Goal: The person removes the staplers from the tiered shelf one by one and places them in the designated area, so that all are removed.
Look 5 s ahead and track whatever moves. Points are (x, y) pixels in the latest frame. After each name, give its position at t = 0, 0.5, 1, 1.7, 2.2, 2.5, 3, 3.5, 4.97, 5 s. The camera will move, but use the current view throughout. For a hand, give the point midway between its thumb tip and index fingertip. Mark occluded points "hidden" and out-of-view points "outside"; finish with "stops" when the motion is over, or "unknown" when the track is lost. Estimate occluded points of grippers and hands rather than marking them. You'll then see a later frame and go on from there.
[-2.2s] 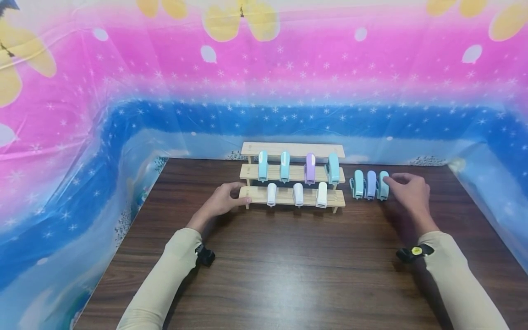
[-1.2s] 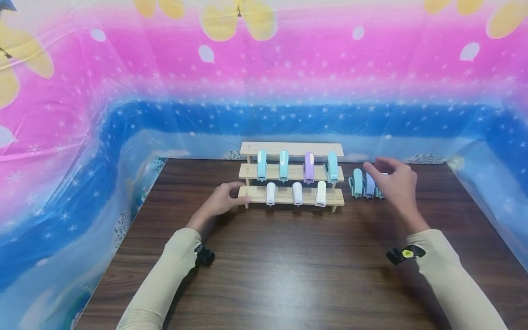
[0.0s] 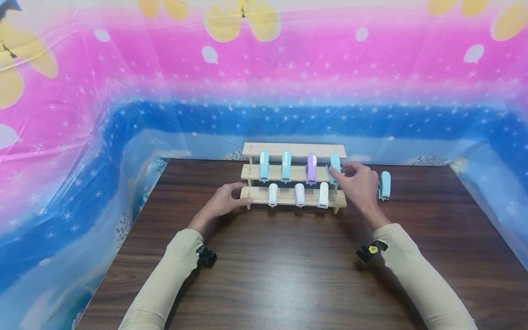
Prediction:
teal mini stapler: (335, 169) (335, 169) (335, 168) (336, 169) (345, 167) (352, 166) (364, 166) (378, 165) (408, 172) (408, 173)
right hand: (327, 166) (325, 167) (325, 167) (327, 167) (335, 165) (342, 164) (353, 164) (365, 165) (397, 170) (398, 170)

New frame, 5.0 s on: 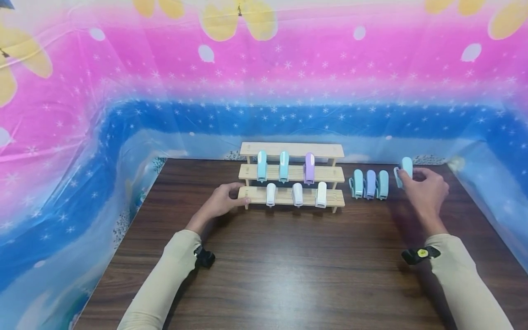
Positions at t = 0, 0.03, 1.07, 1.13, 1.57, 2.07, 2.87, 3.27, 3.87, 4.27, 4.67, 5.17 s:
teal mini stapler: (406, 171) (406, 172) (399, 183) (399, 183) (399, 184) (398, 186) hidden hidden (398, 186) stops
right hand: (395, 169) (395, 169) (390, 180) (390, 180) unknown

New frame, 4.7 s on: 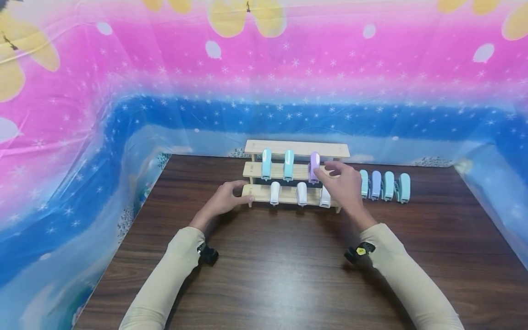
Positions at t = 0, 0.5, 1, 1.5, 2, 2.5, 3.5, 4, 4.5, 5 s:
purple mini stapler: (314, 167) (315, 167) (314, 166) (314, 167) (316, 166) (320, 166) (339, 164) (353, 168) (367, 170) (380, 171)
right hand: (312, 166) (308, 166) (306, 167) (306, 167) (307, 167) (311, 166) (329, 165) (343, 170) (357, 171) (370, 171)

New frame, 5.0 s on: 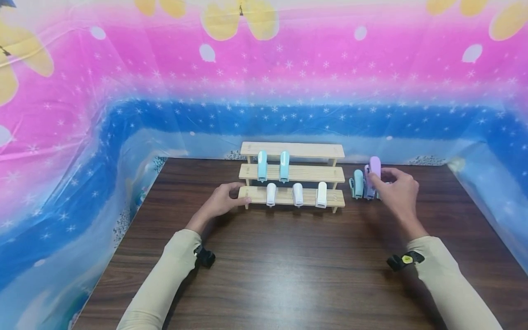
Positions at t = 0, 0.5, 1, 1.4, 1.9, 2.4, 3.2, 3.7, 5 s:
purple mini stapler: (375, 171) (390, 172) (402, 173) (414, 173) (425, 175) (418, 181) (412, 186) stops
right hand: (365, 171) (380, 172) (391, 173) (404, 173) (413, 174) (410, 179) (404, 184) (405, 185) (390, 167)

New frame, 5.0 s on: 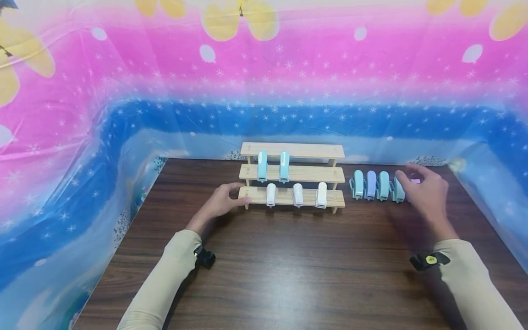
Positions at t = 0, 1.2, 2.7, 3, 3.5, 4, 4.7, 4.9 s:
right hand: (391, 167) (326, 165) (283, 167) stops

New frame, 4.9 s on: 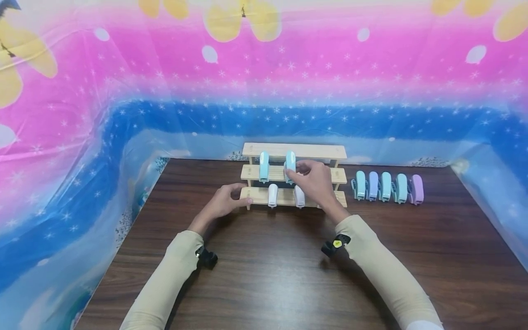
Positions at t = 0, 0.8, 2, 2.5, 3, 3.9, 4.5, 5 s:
teal mini stapler: (290, 167) (308, 164) (346, 162) (365, 164) (385, 167) (418, 171) (433, 176) (438, 180)
right hand: (283, 168) (301, 166) (337, 164) (355, 165) (374, 170) (406, 172) (420, 177) (425, 181)

